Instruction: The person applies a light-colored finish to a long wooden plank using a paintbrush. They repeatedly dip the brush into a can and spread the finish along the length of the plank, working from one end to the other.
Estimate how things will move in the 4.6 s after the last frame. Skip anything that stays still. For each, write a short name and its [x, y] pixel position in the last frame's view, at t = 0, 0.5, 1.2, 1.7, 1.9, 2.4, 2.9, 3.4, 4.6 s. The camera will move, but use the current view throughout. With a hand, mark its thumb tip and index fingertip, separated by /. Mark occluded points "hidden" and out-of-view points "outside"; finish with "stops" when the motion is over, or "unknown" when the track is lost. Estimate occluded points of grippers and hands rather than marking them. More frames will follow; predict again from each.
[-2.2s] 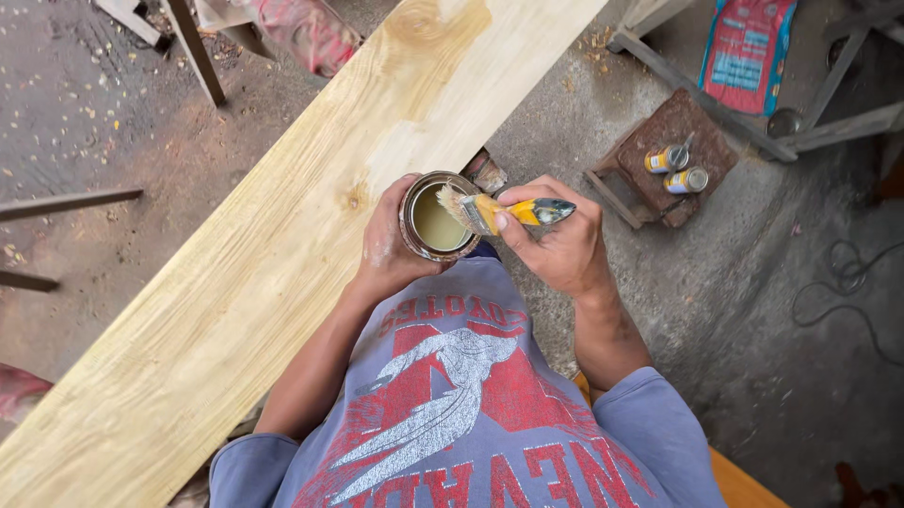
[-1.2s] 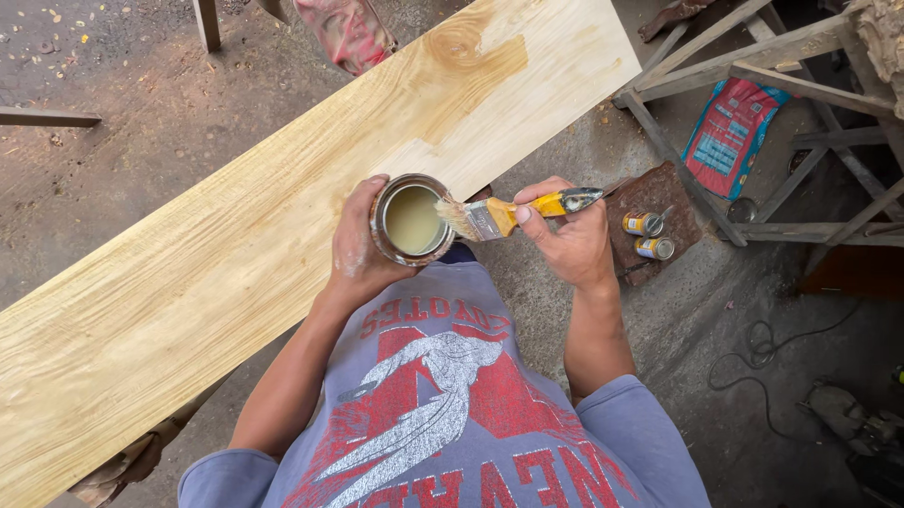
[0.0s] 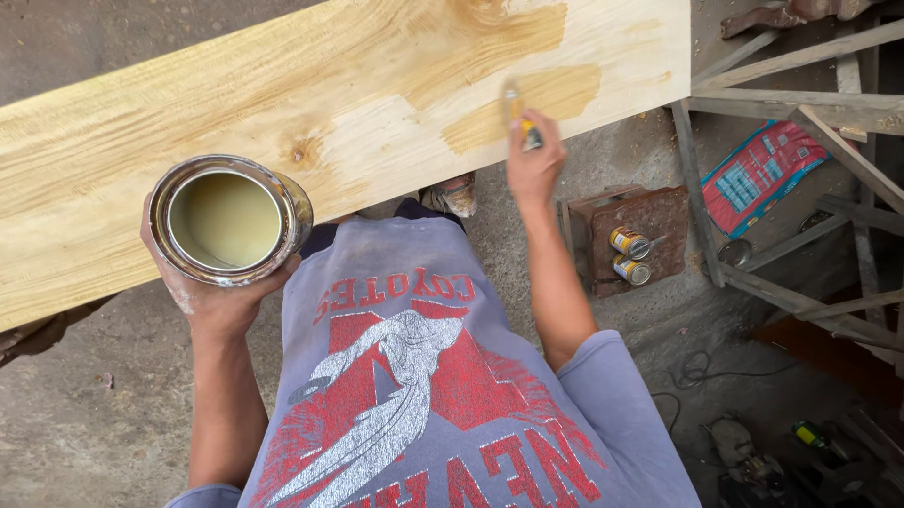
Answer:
open metal can of wood finish: [229, 220] [162, 251] [124, 273] [125, 267] [115, 282] [108, 278] [84, 292] [38, 306] [122, 264]
yellow-handled paintbrush: [520, 117] [530, 99] [482, 125] [455, 147] [392, 190] [435, 194] [424, 210] [169, 278] [535, 175]
left hand: [300, 252]/[172, 198] [241, 278]/[101, 242] [198, 306]/[65, 264] [194, 311]/[87, 256] [186, 318]/[60, 267] [178, 320]/[50, 265] [147, 330]/[41, 287] [126, 345]/outside [192, 308]/[73, 266]
right hand: [517, 123]/[523, 113] [527, 100]/[535, 89] [473, 127]/[478, 121] [450, 135]/[457, 133] [390, 199]/[393, 184] [429, 198]/[433, 195] [419, 206]/[420, 198] [165, 277]/[157, 262] [521, 175]/[524, 168]

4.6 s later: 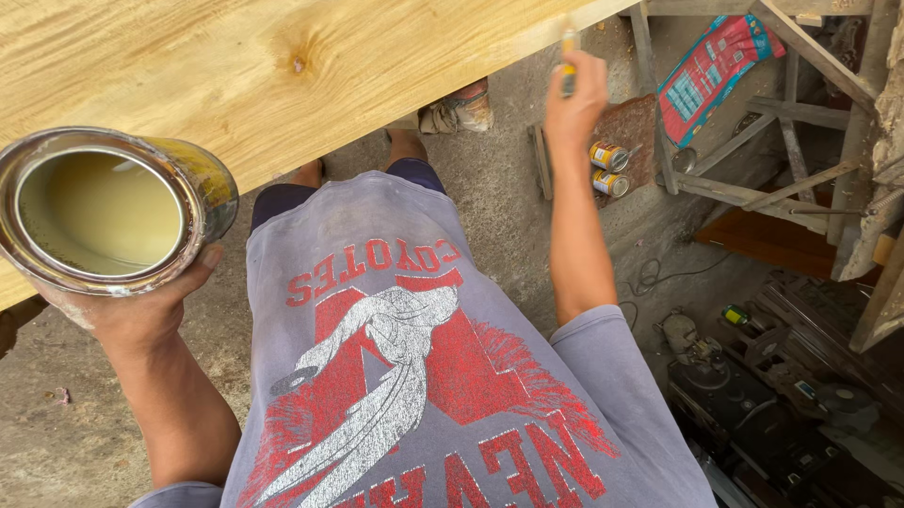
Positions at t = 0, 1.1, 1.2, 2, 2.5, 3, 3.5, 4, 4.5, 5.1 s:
open metal can of wood finish: [116, 210] [355, 143] [354, 144] [360, 159] [375, 149] [369, 144] [458, 138] [443, 183] [436, 189] [456, 136]
yellow-handled paintbrush: [568, 62] [655, 13] outside outside outside outside [665, 35] [509, 174] [492, 171] [617, 82]
left hand: [213, 257]/[53, 217] [417, 197]/[316, 138] [418, 198]/[316, 139] [433, 203]/[333, 143] [436, 192]/[334, 143] [440, 185]/[343, 134] [485, 179]/[405, 102] [462, 206]/[388, 161] [454, 206]/[381, 167] [477, 167]/[403, 105]
right hand: [551, 65]/[556, 56] [652, 6]/[654, 1] outside outside outside outside [668, 35]/[672, 14] [492, 177]/[499, 161] [484, 172]/[487, 156] [633, 72]/[630, 54]

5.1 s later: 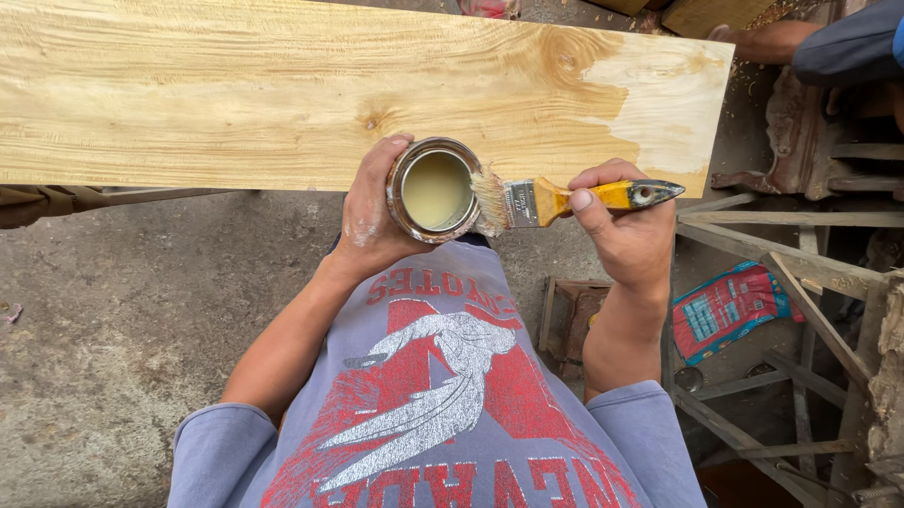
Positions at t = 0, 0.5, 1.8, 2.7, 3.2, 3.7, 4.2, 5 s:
open metal can of wood finish: [436, 190] [389, 195] [395, 207] [369, 241] [389, 232] [403, 207] [354, 216] [317, 216]
yellow-handled paintbrush: [568, 200] [719, 110] [551, 54] [745, 62] [751, 75] [727, 164] [749, 182] [662, 159]
left hand: [448, 229]/[402, 143] [430, 237]/[353, 163] [442, 250]/[362, 182] [426, 282]/[375, 224] [441, 277]/[392, 220] [440, 261]/[385, 179] [397, 266]/[320, 184] [345, 271]/[348, 235]
right hand: [578, 195]/[583, 186] [731, 104]/[729, 103] [547, 60]/[550, 56] [742, 60]/[745, 59] [770, 58]/[766, 73] [734, 155]/[734, 159] [754, 181]/[760, 181] [661, 171]/[667, 165]

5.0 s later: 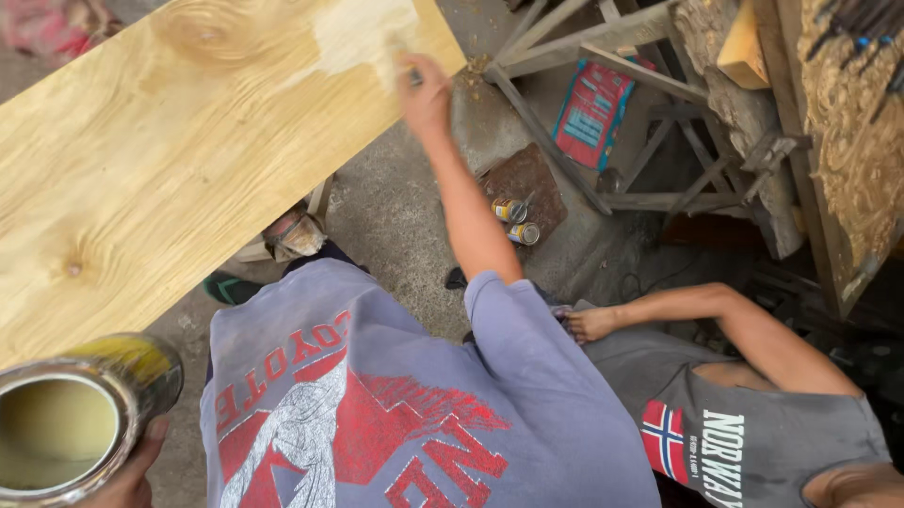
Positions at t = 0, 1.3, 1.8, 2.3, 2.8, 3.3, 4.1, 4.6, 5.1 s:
open metal can of wood finish: [78, 416] [88, 424] [94, 408] [90, 417] [89, 406] [87, 407] [81, 432] [86, 420] [89, 427]
yellow-handled paintbrush: [405, 65] outside [390, 16] [424, 43] [438, 84] [329, 101] [407, 13] outside outside
left hand: [173, 424]/[133, 403] [189, 415]/[86, 404] [199, 401]/[83, 388] [194, 405]/[77, 387] [191, 401]/[71, 396] [188, 400]/[30, 415] [181, 418]/[68, 414] [185, 407]/[57, 417] [187, 413]/[65, 416]
right hand: [414, 78]/[415, 67] outside [410, 3]/outside [434, 23]/[435, 10] [428, 98]/[429, 89] [326, 110]/[330, 102] [398, 10]/[400, 6] outside outside

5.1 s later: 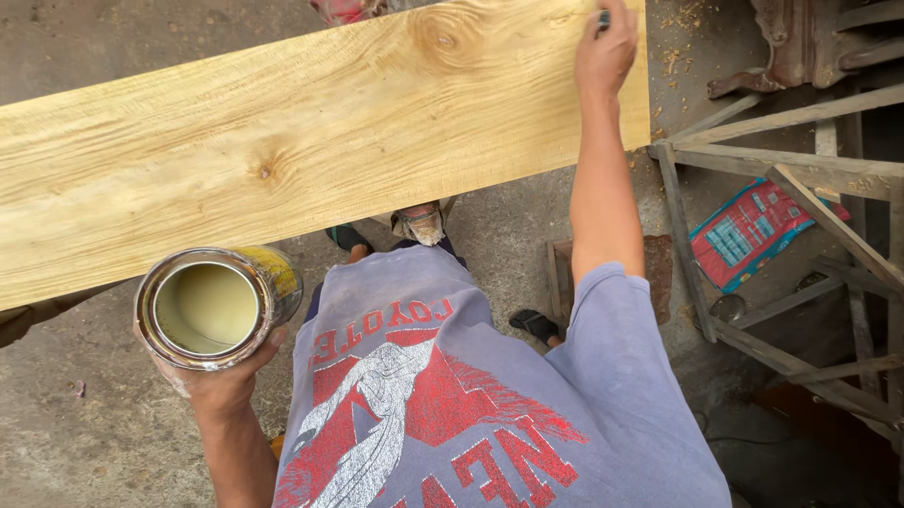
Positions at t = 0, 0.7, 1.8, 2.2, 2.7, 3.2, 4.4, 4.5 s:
open metal can of wood finish: [218, 305] [277, 256] [265, 340] [198, 449] outside outside outside outside
yellow-handled paintbrush: [602, 17] [564, 77] [421, 443] [450, 411] [399, 481] [362, 455] [121, 331] [175, 317]
left hand: [281, 329]/[208, 288] [317, 301]/[277, 246] [275, 373]/[253, 304] [227, 482]/[191, 421] outside/[145, 507] outside outside outside
right hand: [593, 13]/[598, 4] [554, 89]/[561, 71] [424, 426]/[423, 424] [447, 411]/[454, 405] [391, 468]/[397, 463] [359, 450]/[368, 442] [125, 334]/[129, 318] [171, 324]/[182, 310]

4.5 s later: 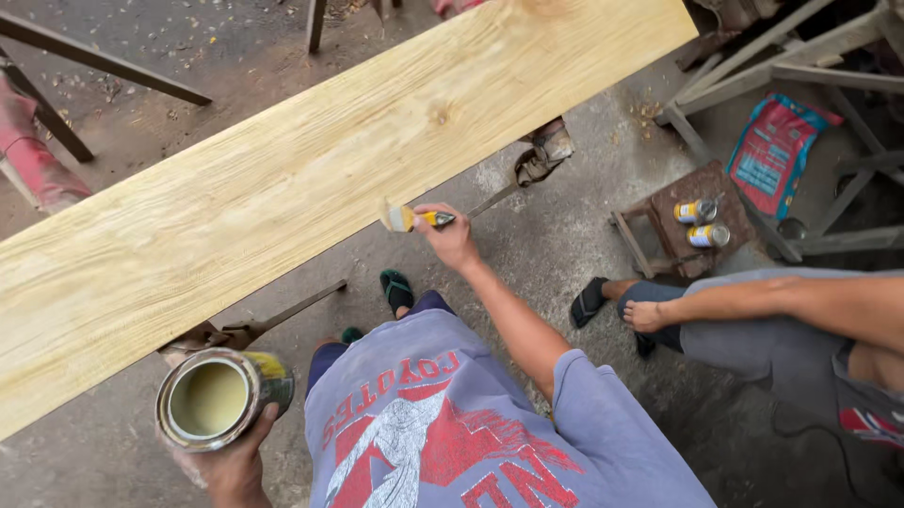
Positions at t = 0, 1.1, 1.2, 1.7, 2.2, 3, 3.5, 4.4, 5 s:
open metal can of wood finish: [223, 397] [430, 433] [443, 439] [517, 430] [549, 389] [574, 213] [582, 104] [577, 44] [552, 69]
yellow-handled paintbrush: [415, 217] [496, 502] [491, 481] [562, 444] [609, 401] [689, 283] [715, 155] [681, 89] [593, 133]
left hand: [279, 403]/[188, 381] [421, 471]/[428, 385] [432, 479]/[440, 395] [499, 457]/[515, 388] [533, 417]/[551, 345] [556, 253]/[581, 168] [588, 146]/[573, 72] [597, 88]/[559, 18] [571, 107]/[535, 48]
right hand: [415, 221]/[418, 212] [498, 488]/[504, 484] [491, 469]/[499, 465] [554, 432]/[563, 428] [608, 387]/[612, 387] [718, 280]/[697, 282] [731, 168]/[721, 162] [689, 103]/[680, 99] [610, 138]/[595, 139]

